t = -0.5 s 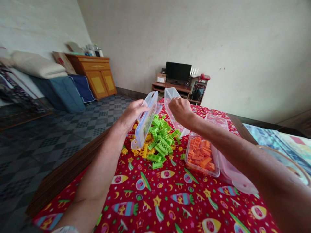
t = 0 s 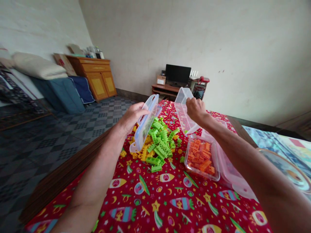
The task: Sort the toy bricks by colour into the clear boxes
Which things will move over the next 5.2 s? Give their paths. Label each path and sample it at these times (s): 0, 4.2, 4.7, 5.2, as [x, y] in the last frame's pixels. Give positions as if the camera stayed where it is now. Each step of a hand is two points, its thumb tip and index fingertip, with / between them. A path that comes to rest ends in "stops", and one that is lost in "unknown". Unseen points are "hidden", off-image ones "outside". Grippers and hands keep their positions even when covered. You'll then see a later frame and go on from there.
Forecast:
clear rectangular box: [186, 111] [241, 134] stops
blue-rimmed rectangular lid: [146, 122] [153, 88] [150, 103] [152, 108]
left hand: [151, 113]/[146, 113] [148, 93]/[149, 93] [157, 108]/[158, 109] [156, 114]/[158, 111]

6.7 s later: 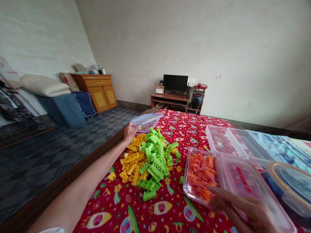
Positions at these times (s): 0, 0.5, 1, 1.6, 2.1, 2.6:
left hand: [139, 126]/[136, 127] [143, 129]/[143, 132] [142, 130]/[144, 132] [146, 141]/[148, 145] outside [134, 163]/[144, 155]

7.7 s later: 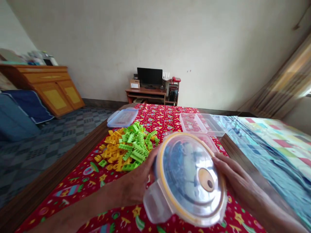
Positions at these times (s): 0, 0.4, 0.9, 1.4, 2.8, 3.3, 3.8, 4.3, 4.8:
round clear container: [182, 181] [155, 195] [156, 199] [155, 199] [155, 199] [155, 199] [155, 199] [155, 199] [155, 194]
round yellow-rimmed lid: [191, 178] [154, 193] [154, 195] [152, 195] [151, 170] [160, 158] [115, 100] [122, 114] [123, 116]
bunch of blue bricks: [181, 179] [152, 192] [153, 195] [153, 198] [153, 198] [153, 198] [153, 198] [153, 198] [153, 190]
right hand: [213, 161]/[207, 162] [182, 180]/[180, 173] [173, 174]/[177, 176] [176, 195]/[177, 202] [175, 174]/[183, 190] [183, 155]/[184, 162] [177, 159]/[175, 164] [175, 163]/[171, 169] [168, 176]/[163, 168]

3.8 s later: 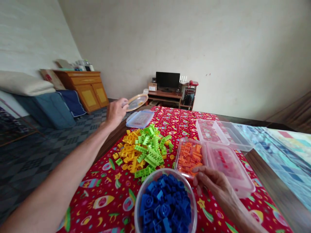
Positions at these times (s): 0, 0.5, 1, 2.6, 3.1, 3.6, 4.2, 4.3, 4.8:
round clear container: [166, 207] [166, 207] [166, 203] [164, 123] [164, 121] [163, 119] [167, 118] [163, 120] [160, 122]
round yellow-rimmed lid: [136, 102] [140, 115] stops
bunch of blue bricks: [166, 207] [166, 207] [165, 200] [152, 140] [153, 144] stops
left hand: [129, 106]/[128, 102] [137, 120]/[139, 120] [138, 119]/[139, 121] [153, 135]/[154, 126] [156, 138]/[157, 140] [152, 133]/[155, 132] [152, 132]/[157, 132] [152, 132]/[158, 130] [157, 136]/[161, 138]
right hand: [197, 173]/[192, 177] [193, 176]/[187, 182] [184, 189]/[178, 178] [154, 123]/[155, 124] unknown

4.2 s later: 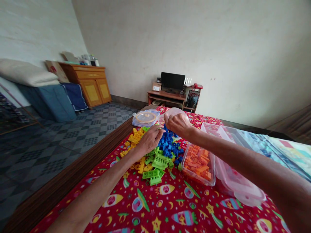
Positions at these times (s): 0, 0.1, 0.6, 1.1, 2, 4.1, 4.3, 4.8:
round clear container: [176, 119] [173, 122] [169, 123] [172, 119] [169, 116] [271, 175] stops
left hand: [163, 132]/[167, 133] [163, 133]/[168, 131] [167, 137]/[170, 139] [164, 133]/[166, 130] [165, 134]/[169, 132] [183, 159]/[189, 157] [186, 161]/[191, 153] [192, 165]/[186, 151]
right hand: [170, 121]/[167, 119] [171, 121]/[167, 119] [167, 124]/[162, 121] [171, 121]/[165, 116] [169, 121]/[159, 113] [299, 183]/[291, 182] [299, 183]/[297, 189] [302, 180]/[290, 172]

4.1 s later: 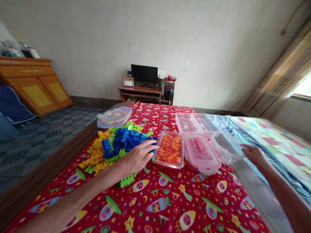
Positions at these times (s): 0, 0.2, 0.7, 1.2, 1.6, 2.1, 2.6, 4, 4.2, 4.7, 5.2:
shallow clear plastic tub: [170, 151] [170, 151] [170, 151] [170, 151] [170, 151] [170, 151] [171, 153] [134, 118] [135, 117] [134, 113] [153, 107]
thin transparent lid: [170, 148] [170, 148] [171, 150] [172, 151] [171, 151] [156, 166] [156, 201] [153, 199] stops
bunch of orange bricks: [170, 150] [170, 150] [170, 150] [170, 150] [170, 150] [170, 150] [170, 152] [134, 131] [135, 132] [142, 137] [145, 134]
left hand: [152, 153]/[159, 149] [156, 154]/[162, 145] [162, 157]/[158, 144] [164, 160]/[158, 157] [160, 153]/[151, 160] [139, 160]/[133, 165] [138, 189]/[132, 193] [126, 125]/[131, 129] [127, 126]/[130, 133] [143, 134]/[146, 132] [146, 133]/[149, 134]
right hand: [243, 148]/[239, 149] [242, 148]/[241, 153] [244, 146]/[238, 141] [238, 140]/[233, 135] [194, 140]/[186, 137] [186, 135]/[182, 131] [176, 133]/[170, 135] [136, 121]/[124, 116] [138, 120]/[125, 115] [141, 119]/[124, 111] [165, 104]/[155, 96]

